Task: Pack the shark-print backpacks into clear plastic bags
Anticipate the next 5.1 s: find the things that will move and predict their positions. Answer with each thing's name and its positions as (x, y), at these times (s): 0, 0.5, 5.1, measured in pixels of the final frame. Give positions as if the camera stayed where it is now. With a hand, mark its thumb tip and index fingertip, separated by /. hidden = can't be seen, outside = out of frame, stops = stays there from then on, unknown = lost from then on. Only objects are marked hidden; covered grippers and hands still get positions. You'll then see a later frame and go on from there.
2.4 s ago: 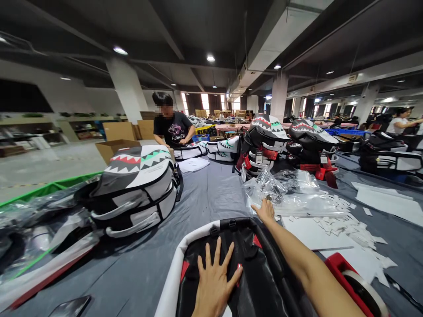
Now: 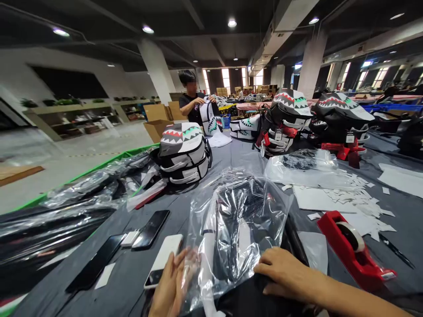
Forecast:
clear plastic bag: (235, 233) (238, 218) hidden
left hand: (176, 253)/(188, 246) (197, 263)/(195, 275) unknown
right hand: (265, 294)/(253, 275) (251, 277)/(245, 258) unknown

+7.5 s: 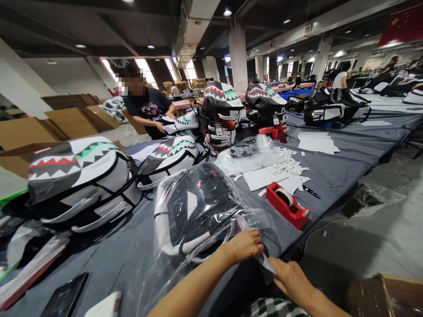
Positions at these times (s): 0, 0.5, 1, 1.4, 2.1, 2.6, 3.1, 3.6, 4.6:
clear plastic bag: (198, 229) (201, 227) (207, 217) (204, 225) (206, 231) (208, 237) (215, 229) (213, 227) (209, 223)
red hang tag with white label: (264, 260) (250, 235) hidden hidden hidden hidden hidden hidden hidden
left hand: (262, 250)/(259, 256) (244, 233)/(251, 221) (244, 182)/(243, 181) (261, 243)/(262, 226) unknown
right hand: (280, 277)/(267, 267) (246, 194)/(242, 199) (257, 222)/(248, 217) (276, 226)/(276, 226) (284, 232)/(291, 236) (280, 226)/(283, 230) (273, 214)/(277, 225) (284, 227)/(281, 226) (267, 204)/(269, 209)

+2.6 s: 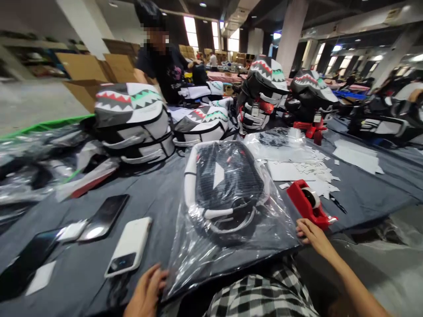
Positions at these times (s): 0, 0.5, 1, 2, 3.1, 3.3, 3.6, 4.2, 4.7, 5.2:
clear plastic bag: (226, 207) (232, 202) (233, 200) (230, 196) (235, 191) (235, 193) (234, 192) (233, 191) (229, 188) (229, 189)
left hand: (161, 271)/(164, 270) (168, 249)/(173, 260) (164, 286)/(179, 272) (170, 236)/(170, 233) (227, 217)/(219, 222) (226, 216)/(220, 223) (225, 216)/(219, 223) (226, 214)/(218, 222) (225, 215)/(220, 221) (219, 222)/(219, 221)
right hand: (300, 223)/(299, 228) (295, 210)/(293, 221) (305, 226)/(300, 225) (293, 199)/(292, 204) (290, 195)/(288, 202) (324, 209)/(322, 209) (332, 212)/(330, 217) (321, 231)/(323, 240) (246, 211)/(245, 206) (245, 218)/(246, 208)

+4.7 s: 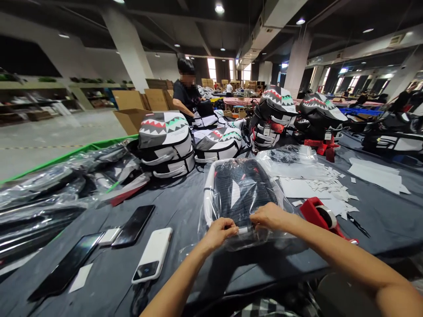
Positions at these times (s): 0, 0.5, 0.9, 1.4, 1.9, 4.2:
left hand: (238, 229)/(233, 236) (233, 237)/(232, 236) (212, 232)/(210, 236) (213, 229)/(213, 232) (212, 229)/(212, 232) (68, 249)/(91, 238)
right hand: (258, 226)/(257, 222) (257, 234)/(258, 223) (276, 221)/(278, 218) (343, 232)/(347, 236) (341, 252)/(347, 266) outside

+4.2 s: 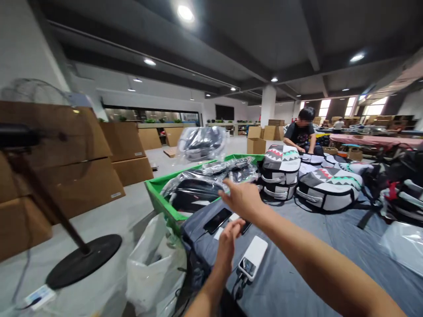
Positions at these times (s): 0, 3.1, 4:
black and white shark-print backpack: (281, 163) (362, 267) outside
left hand: (238, 219)/(241, 218) (341, 220)/(319, 218) (346, 215)/(334, 206)
right hand: (222, 190)/(226, 184) outside outside

